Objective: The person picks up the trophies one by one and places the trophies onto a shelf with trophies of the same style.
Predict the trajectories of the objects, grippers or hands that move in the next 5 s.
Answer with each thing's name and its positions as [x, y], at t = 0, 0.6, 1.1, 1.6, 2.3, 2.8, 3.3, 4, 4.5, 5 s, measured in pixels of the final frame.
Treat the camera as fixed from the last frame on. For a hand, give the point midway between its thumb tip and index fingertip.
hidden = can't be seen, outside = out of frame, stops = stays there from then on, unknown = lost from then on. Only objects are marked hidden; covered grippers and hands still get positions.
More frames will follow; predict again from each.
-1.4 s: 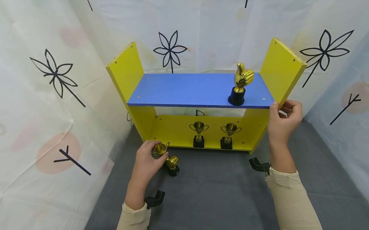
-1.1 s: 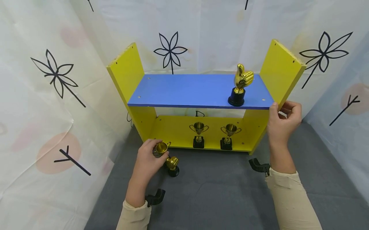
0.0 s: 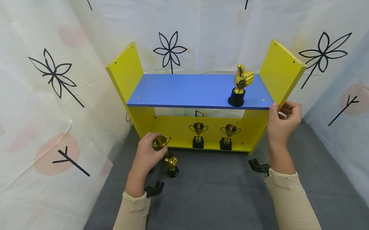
gold cup trophy with black base: [163, 146] [166, 144] [167, 142] [168, 141] [168, 138] [170, 137] [170, 136] stops
left hand: [164, 143] [167, 138] [169, 137] [170, 136] [170, 132] [171, 130] [171, 129] [172, 127] stops

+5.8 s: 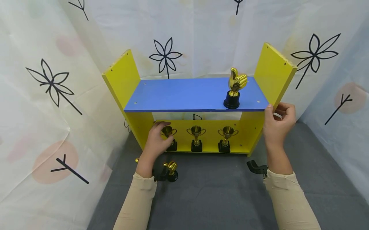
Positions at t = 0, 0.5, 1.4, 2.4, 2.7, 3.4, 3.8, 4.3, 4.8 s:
left hand: [170, 130] [169, 131] [168, 136] [168, 147] [168, 150] [169, 157] [171, 161] [173, 167] [172, 169]

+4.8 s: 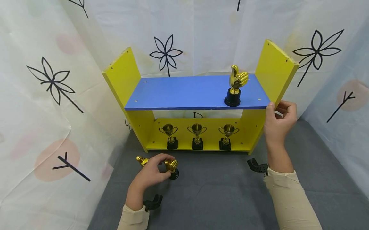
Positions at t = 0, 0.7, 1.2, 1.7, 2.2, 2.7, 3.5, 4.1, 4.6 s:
gold thumbs-up trophy with black base: [172, 169] [173, 168] [173, 168] [172, 168] [172, 169] [173, 167] [174, 165] [176, 163] [178, 162]
left hand: [172, 167] [172, 167] [173, 167] [173, 167] [173, 166] [173, 164] [174, 163] [176, 161] [178, 160]

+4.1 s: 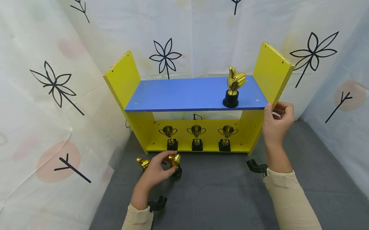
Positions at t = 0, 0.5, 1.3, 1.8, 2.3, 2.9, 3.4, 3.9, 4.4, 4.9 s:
gold thumbs-up trophy with black base: [175, 164] [178, 163] [184, 161] [189, 158] [190, 155] [191, 153] [192, 150] [192, 147] [193, 145] [194, 144]
left hand: [176, 162] [178, 160] [185, 158] [189, 155] [190, 153] [192, 151] [192, 149] [192, 145] [194, 143] [195, 141]

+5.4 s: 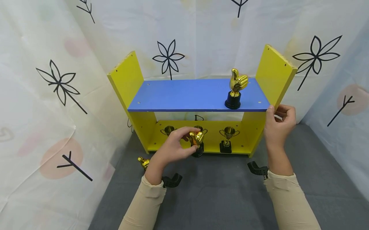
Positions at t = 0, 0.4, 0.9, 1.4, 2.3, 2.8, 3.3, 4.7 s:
gold thumbs-up trophy with black base: [197, 142] [199, 142] [200, 140] [203, 139] [205, 136] [205, 134] [204, 130] [205, 119]
left hand: [199, 140] [200, 139] [202, 138] [205, 136] [207, 133] [207, 130] [207, 126] [207, 114]

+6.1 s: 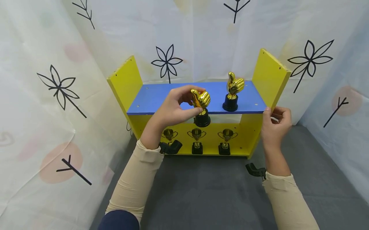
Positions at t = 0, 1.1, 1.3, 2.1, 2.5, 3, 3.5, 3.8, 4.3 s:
gold thumbs-up trophy with black base: [201, 106] [198, 97] [197, 96] [198, 92] stops
left hand: [203, 101] [200, 91] [199, 90] [196, 81] [194, 81] [183, 92] [177, 99] [170, 104] [159, 112]

